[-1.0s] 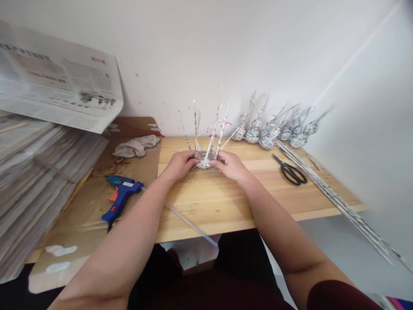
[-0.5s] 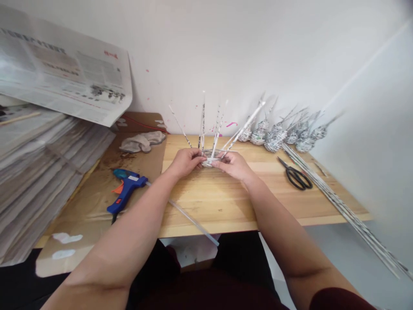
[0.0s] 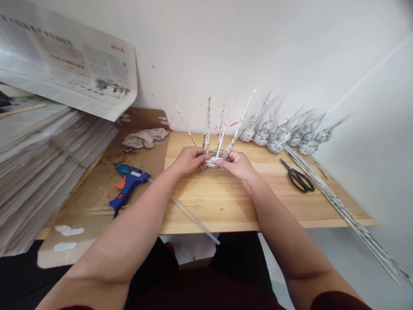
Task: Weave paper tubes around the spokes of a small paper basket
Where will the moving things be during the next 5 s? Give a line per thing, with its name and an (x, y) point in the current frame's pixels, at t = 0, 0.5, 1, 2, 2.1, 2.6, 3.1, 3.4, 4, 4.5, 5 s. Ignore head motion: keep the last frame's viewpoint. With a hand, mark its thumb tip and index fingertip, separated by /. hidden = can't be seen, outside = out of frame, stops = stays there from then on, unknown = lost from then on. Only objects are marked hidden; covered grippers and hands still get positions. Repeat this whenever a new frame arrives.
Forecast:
small woven paper basket with upright spokes: (212, 160) (213, 160) (210, 142) (5, 184) outside outside (15, 252) (28, 257) (40, 259) (50, 257) (58, 254)
blue hot glue gun: (131, 181) (131, 181) (131, 181) (126, 188) (125, 189) (157, 207) hidden hidden hidden hidden hidden
left hand: (211, 157)/(209, 162) (214, 155)/(209, 161) (207, 139)/(204, 143) outside/(10, 184) outside unknown
right hand: (214, 162)/(221, 163) (217, 158)/(223, 163) (235, 140)/(236, 143) (94, 202)/(110, 192) (105, 202)/(113, 195) (139, 244)/(152, 221) unknown

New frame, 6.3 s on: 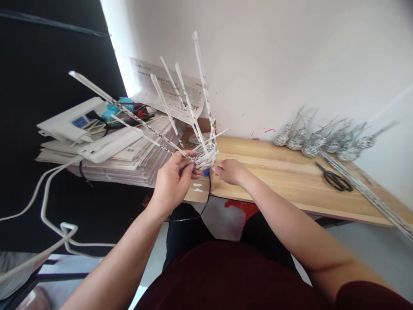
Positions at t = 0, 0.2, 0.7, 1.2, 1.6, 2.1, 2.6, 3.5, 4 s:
small woven paper basket with upright spokes: (205, 157) (213, 160) (222, 166) (224, 171) (224, 172) (224, 176) (236, 176) (263, 159) (266, 154)
left hand: (198, 165)/(197, 155) (204, 169)/(205, 158) (216, 176)/(222, 165) (216, 178)/(225, 167) (217, 182)/(226, 166) (220, 184)/(225, 165) (233, 181)/(229, 176) (259, 162)/(259, 162) (264, 156)/(262, 154)

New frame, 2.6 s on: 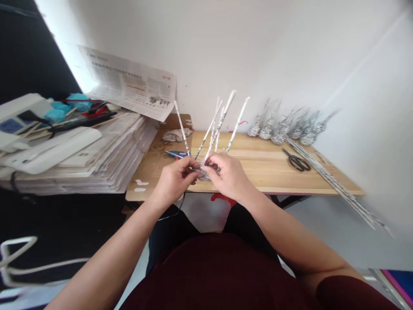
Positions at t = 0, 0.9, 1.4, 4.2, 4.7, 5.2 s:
small woven paper basket with upright spokes: (203, 170) (234, 150) (238, 145) (237, 147) stops
left hand: (202, 174)/(198, 170) (231, 153)/(231, 153) (236, 147)/(235, 145) (126, 116)/(104, 108) (122, 110)/(98, 100) (115, 103)/(89, 95)
right hand: (204, 167)/(204, 169) (236, 149)/(237, 150) (239, 141)/(239, 143) stops

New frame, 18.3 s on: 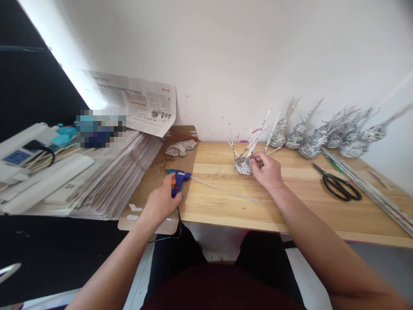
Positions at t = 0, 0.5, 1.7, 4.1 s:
blue hot glue gun: (179, 180) (175, 184) (172, 177) (168, 179)
smartphone: (101, 136) (101, 136) (101, 136) (114, 111)
left hand: (178, 191)/(172, 174) (173, 197)/(164, 182) (173, 191)/(178, 187) (122, 131)/(77, 97)

